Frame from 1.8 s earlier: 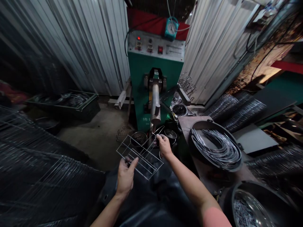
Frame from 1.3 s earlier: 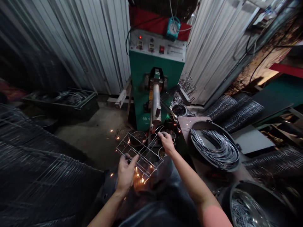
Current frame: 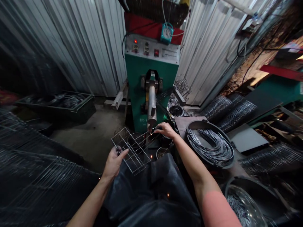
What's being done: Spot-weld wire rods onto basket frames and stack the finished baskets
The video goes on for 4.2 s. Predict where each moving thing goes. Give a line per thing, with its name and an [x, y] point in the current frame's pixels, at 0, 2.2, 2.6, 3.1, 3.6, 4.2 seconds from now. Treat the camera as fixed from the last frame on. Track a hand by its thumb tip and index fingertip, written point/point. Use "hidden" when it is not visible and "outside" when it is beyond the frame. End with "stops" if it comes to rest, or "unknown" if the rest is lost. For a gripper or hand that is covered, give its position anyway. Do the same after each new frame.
wire basket frame with arched handle: [132, 150] [137, 178] [143, 173] [139, 172] [138, 164] [137, 184]
short wire rod: hidden hidden [205, 168] [158, 149] [156, 142] hidden
left hand: [128, 149]/[122, 150] [134, 187]/[125, 186] [141, 180]/[133, 179] [136, 180]/[129, 180] [134, 171]/[128, 171] [122, 215]/[119, 213]
right hand: [154, 132]/[155, 130] [236, 214]/[237, 218] [207, 171]/[204, 171] [159, 149]/[159, 155] [157, 143]/[157, 147] [161, 158]/[161, 161]

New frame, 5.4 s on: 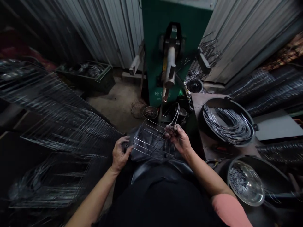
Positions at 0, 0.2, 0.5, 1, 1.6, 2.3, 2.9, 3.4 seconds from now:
wire basket frame with arched handle: [152, 139] [154, 138] [158, 133] [155, 127] [152, 124] [150, 119] [150, 117] [150, 116]
short wire rod: hidden hidden hidden [174, 112] [171, 110] [168, 105] stops
left hand: [133, 146]/[131, 141] [144, 153]/[144, 148] [158, 142]/[152, 136] [152, 130]/[145, 125] [149, 126]/[142, 120] [146, 120]/[140, 114] [147, 116]/[141, 112] [147, 115]/[141, 110]
right hand: [177, 126]/[175, 129] [179, 119]/[178, 122] [180, 108]/[181, 110] [174, 113]/[174, 117] [171, 109]/[170, 115] [168, 104]/[168, 109] [169, 102]/[168, 106] [170, 101]/[169, 106]

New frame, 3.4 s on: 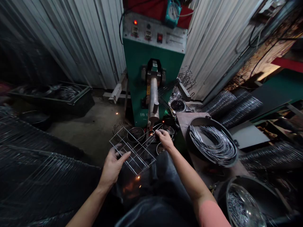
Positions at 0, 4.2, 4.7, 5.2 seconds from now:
left hand: [130, 151]/[122, 143] outside [12, 214]/[11, 219] outside

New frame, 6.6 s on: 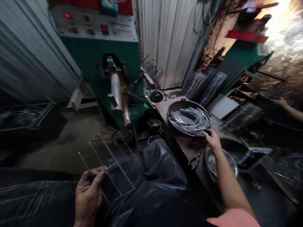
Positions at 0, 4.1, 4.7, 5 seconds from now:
rectangular wire basket frame: [112, 165] [101, 159] [121, 161] [121, 156]
curved U-shaped wire rods: hidden hidden [158, 139] [150, 124]
left hand: [103, 169]/[98, 174] [92, 169]/[90, 169] [124, 161]/[116, 158] [119, 156]/[120, 158]

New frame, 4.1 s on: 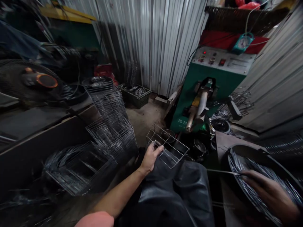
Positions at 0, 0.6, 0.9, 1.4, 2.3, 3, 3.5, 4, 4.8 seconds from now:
rectangular wire basket frame: [167, 144] [172, 156] [175, 153] [176, 128] [182, 138] [182, 137] [181, 137] [180, 138] [182, 137]
curved U-shaped wire rods: hidden [219, 170] [218, 151] [208, 142] [199, 141] [198, 140] [198, 140] [198, 139] [200, 142]
left hand: [164, 146]/[160, 145] [176, 159]/[172, 152] [176, 152]/[174, 154] [176, 126]/[172, 127] [182, 134]/[178, 135] stops

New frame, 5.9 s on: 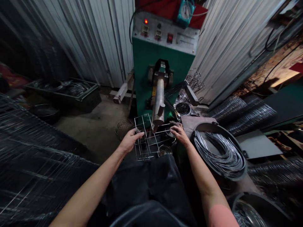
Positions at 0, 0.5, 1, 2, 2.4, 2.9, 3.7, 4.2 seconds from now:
rectangular wire basket frame: [146, 137] [146, 139] [118, 170] [144, 171] [145, 163] [145, 147] [147, 142] [148, 143]
curved U-shaped wire rods: [163, 131] [163, 130] [155, 141] [175, 163] [166, 160] [160, 142] [161, 137] [161, 137]
left hand: [145, 133]/[141, 136] [145, 132]/[141, 134] [105, 161]/[103, 165] [136, 178]/[134, 166] [146, 159]/[140, 152] [144, 145]/[141, 135] [145, 139]/[142, 131] [146, 138]/[143, 131]
right hand: [170, 130]/[169, 131] [170, 129]/[169, 130] [191, 153]/[195, 139] [159, 183]/[157, 188] [170, 156]/[169, 151] [163, 138]/[164, 139] [160, 132]/[162, 134] [159, 131]/[161, 133]

